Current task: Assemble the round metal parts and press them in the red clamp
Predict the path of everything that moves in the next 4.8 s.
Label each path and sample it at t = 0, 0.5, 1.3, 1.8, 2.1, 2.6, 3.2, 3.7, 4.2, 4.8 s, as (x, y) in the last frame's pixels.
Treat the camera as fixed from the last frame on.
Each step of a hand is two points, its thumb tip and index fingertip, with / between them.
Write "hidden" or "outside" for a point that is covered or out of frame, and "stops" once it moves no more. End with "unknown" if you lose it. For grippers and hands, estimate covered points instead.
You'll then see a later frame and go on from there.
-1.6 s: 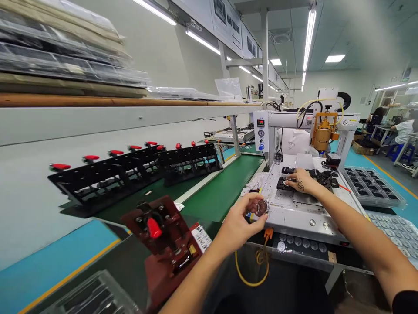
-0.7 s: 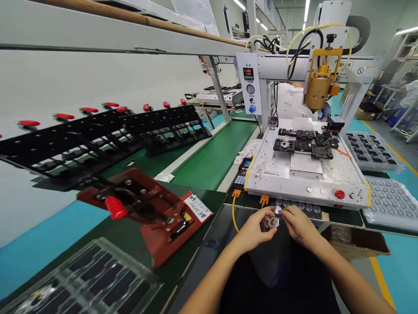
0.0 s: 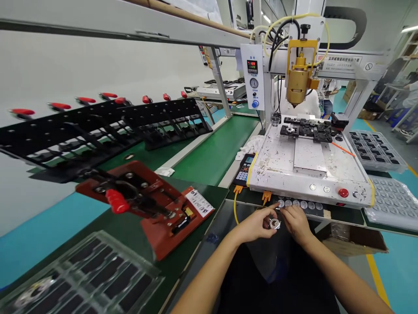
round metal watch case: (274, 224) (281, 223) (282, 222) (271, 229) (269, 234) (265, 238) (267, 240) (268, 241) (268, 238) (259, 234)
small silver disc: hidden hidden (303, 220) (288, 229) (284, 234) (281, 237) (269, 242) (269, 242) (268, 238) (259, 234)
left hand: (272, 234)/(275, 222) (280, 232)/(281, 223) (287, 232)/(282, 218) (269, 227)/(272, 221) (268, 233)/(273, 225) (266, 237)/(272, 225) (271, 242)/(276, 228) (272, 241)/(278, 228) (272, 245)/(277, 229) (267, 235)/(266, 232)
right hand: (283, 214)/(278, 212) (301, 224)/(301, 227) (302, 218)/(305, 221) (290, 223)/(294, 232) (287, 228)/(292, 237) (286, 230)/(293, 240) (275, 236)/(282, 243) (276, 237)/(283, 244) (275, 238)/(281, 237) (266, 230)/(269, 230)

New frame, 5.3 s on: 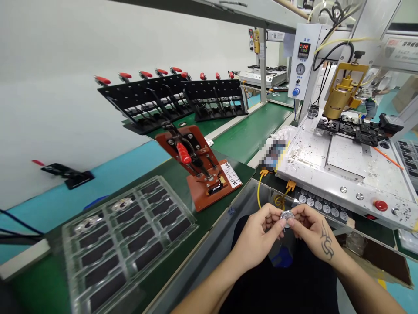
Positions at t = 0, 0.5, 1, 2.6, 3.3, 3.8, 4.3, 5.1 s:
round metal watch case: (287, 216) (275, 211) (282, 203) hidden (197, 199) (197, 199) (197, 199) hidden
round metal watch case: hidden hidden hidden (36, 229) hidden outside outside hidden
round metal watch case: (123, 204) (123, 204) (123, 204) (123, 204) (123, 204) (123, 204) (108, 209) (231, 216)
small silver disc: (287, 216) (272, 216) (281, 206) hidden (177, 209) hidden hidden hidden
red toggle clamp lever: (184, 154) (184, 154) (177, 134) (155, 106) (155, 98) (183, 151) stops
left hand: (289, 218)/(284, 221) (202, 166)/(215, 175) (180, 109)/(161, 148) (20, 241)/(33, 223) unknown
right hand: (288, 221)/(287, 216) (280, 213)/(274, 199) (281, 206)/(280, 196) unknown

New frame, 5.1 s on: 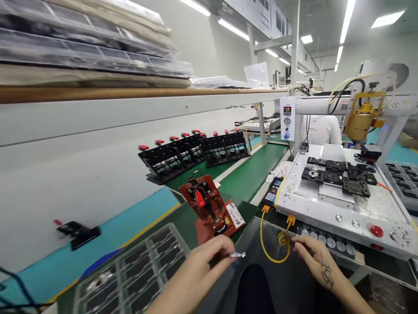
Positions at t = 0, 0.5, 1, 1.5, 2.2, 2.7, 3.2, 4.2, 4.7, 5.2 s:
round metal watch case: (313, 174) (313, 174) (314, 172) (312, 166) (281, 197) (271, 210) (274, 228) (332, 264) (333, 262) (336, 250)
round metal watch case: (236, 255) (316, 242) (361, 227) (366, 207) (310, 171) (310, 172) (318, 158) (318, 158) (318, 158) hidden
left hand: (236, 255)/(231, 263) (308, 243)/(313, 249) (315, 173)/(315, 168) (314, 174)/(313, 168) (283, 206)/(282, 194) (274, 217)/(272, 203) (275, 234)/(275, 219) (331, 275)/(336, 264) (331, 272)/(337, 262) (335, 258)/(339, 247)
right hand: (295, 244)/(289, 244) (307, 255)/(306, 237) (358, 235)/(357, 220) (367, 215)/(366, 202) (309, 173)/(312, 172) (311, 172)/(312, 171) (407, 231)/(414, 233) (355, 258)/(349, 248) (358, 272)/(349, 264) (377, 264)/(372, 260)

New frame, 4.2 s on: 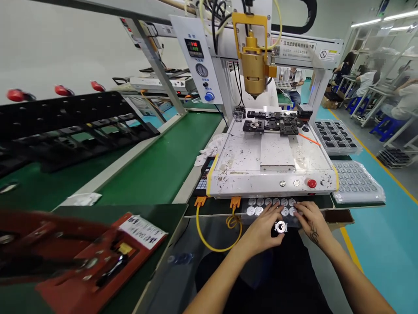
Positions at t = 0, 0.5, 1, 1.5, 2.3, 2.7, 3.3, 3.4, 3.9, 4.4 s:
round metal watch case: (281, 227) (282, 225) (283, 215) (260, 235) (249, 246) (249, 248) (251, 249) stops
small silver disc: hidden hidden (312, 213) (281, 223) (267, 239) (259, 245) (260, 246) (260, 246) (260, 246) (258, 242)
left hand: (280, 237)/(284, 226) (280, 234)/(284, 223) (282, 222)/(285, 211) (265, 238)/(262, 224) (252, 244)/(259, 228) (254, 247)/(260, 230) (256, 248)/(263, 231) (257, 248)/(263, 230) (258, 247)/(264, 230) (257, 250)/(261, 227)
right hand: (298, 213)/(293, 207) (300, 223)/(294, 220) (313, 213)/(309, 209) (282, 219)/(284, 223) (270, 234)/(275, 242) (263, 239)/(267, 246) (264, 241)/(270, 247) (264, 241)/(271, 247) (264, 241)/(270, 246) (262, 242)/(263, 238)

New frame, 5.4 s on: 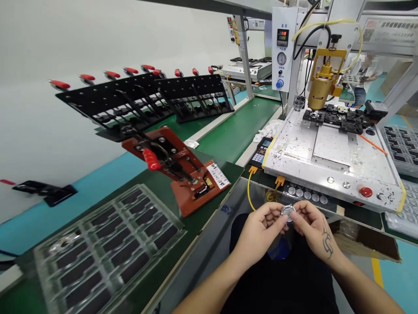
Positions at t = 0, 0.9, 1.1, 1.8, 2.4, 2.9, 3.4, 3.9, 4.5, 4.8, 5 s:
round metal watch case: hidden hidden hidden hidden hidden hidden hidden (187, 194) (167, 203) (78, 239) outside
round metal watch case: (288, 213) (286, 215) (286, 215) (287, 214) (286, 214) (274, 210) (265, 197) (223, 186) (201, 185) (194, 191) (193, 196)
small silver disc: hidden hidden hidden hidden hidden hidden hidden (187, 194) (166, 204) (72, 241) outside
small silver disc: (288, 213) (285, 215) (285, 215) (285, 214) (285, 214) (272, 213) (255, 205) (210, 192) (191, 189) (181, 196) (165, 203)
red toggle clamp lever: (152, 159) (152, 159) (152, 159) (152, 159) (152, 159) (152, 159) (150, 166) (114, 109) stops
left hand: (290, 217)/(287, 213) (287, 219)/(288, 217) (287, 219)/(288, 217) (289, 218)/(287, 217) (287, 216)/(285, 219) (256, 205)/(259, 199) (173, 145)/(143, 172) (157, 179)/(158, 186) (176, 206)/(174, 202) (93, 244)/(96, 229) outside/(7, 272)
right hand: (290, 211)/(291, 213) (288, 214)/(291, 217) (288, 215)/(291, 217) (290, 214)/(291, 214) (288, 214)/(289, 214) (277, 219)/(270, 206) (266, 203)/(261, 189) (225, 191)/(220, 184) (205, 191)/(203, 185) (198, 197)/(194, 190) (188, 164)/(205, 168)

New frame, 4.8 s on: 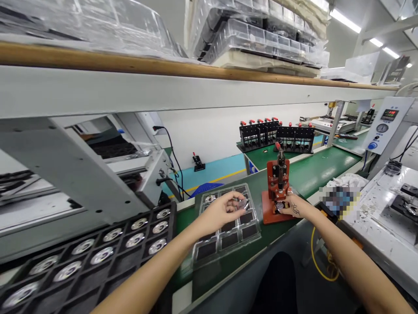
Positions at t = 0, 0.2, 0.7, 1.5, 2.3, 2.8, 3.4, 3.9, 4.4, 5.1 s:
round metal watch case: (242, 204) (221, 208) (230, 221) (246, 234) (128, 265) (127, 263) hidden hidden hidden hidden
round metal watch case: (416, 209) (416, 209) (416, 209) (416, 209) (416, 209) (416, 209) (416, 209) (416, 209) (407, 203) (393, 180)
round metal watch case: (210, 198) (210, 198) (210, 198) (210, 198) (210, 198) (210, 199) (295, 220) (397, 264) outside (408, 204)
small silver disc: (242, 204) (221, 208) (230, 221) (244, 235) hidden hidden hidden hidden hidden hidden
red toggle clamp lever: (278, 147) (278, 147) (281, 163) (282, 174) (286, 177) stops
left hand: (246, 211)/(244, 203) (227, 212)/(224, 205) (230, 229)/(233, 214) (243, 246)/(246, 227) (134, 264)/(131, 271) (212, 198)/(209, 196) (291, 216)/(289, 219) (394, 262)/(409, 268) (411, 209)/(410, 199) (407, 194)/(407, 181)
right hand: (280, 213)/(280, 206) (290, 186)/(294, 193) (286, 154)/(276, 163) (285, 190)/(277, 188) unknown

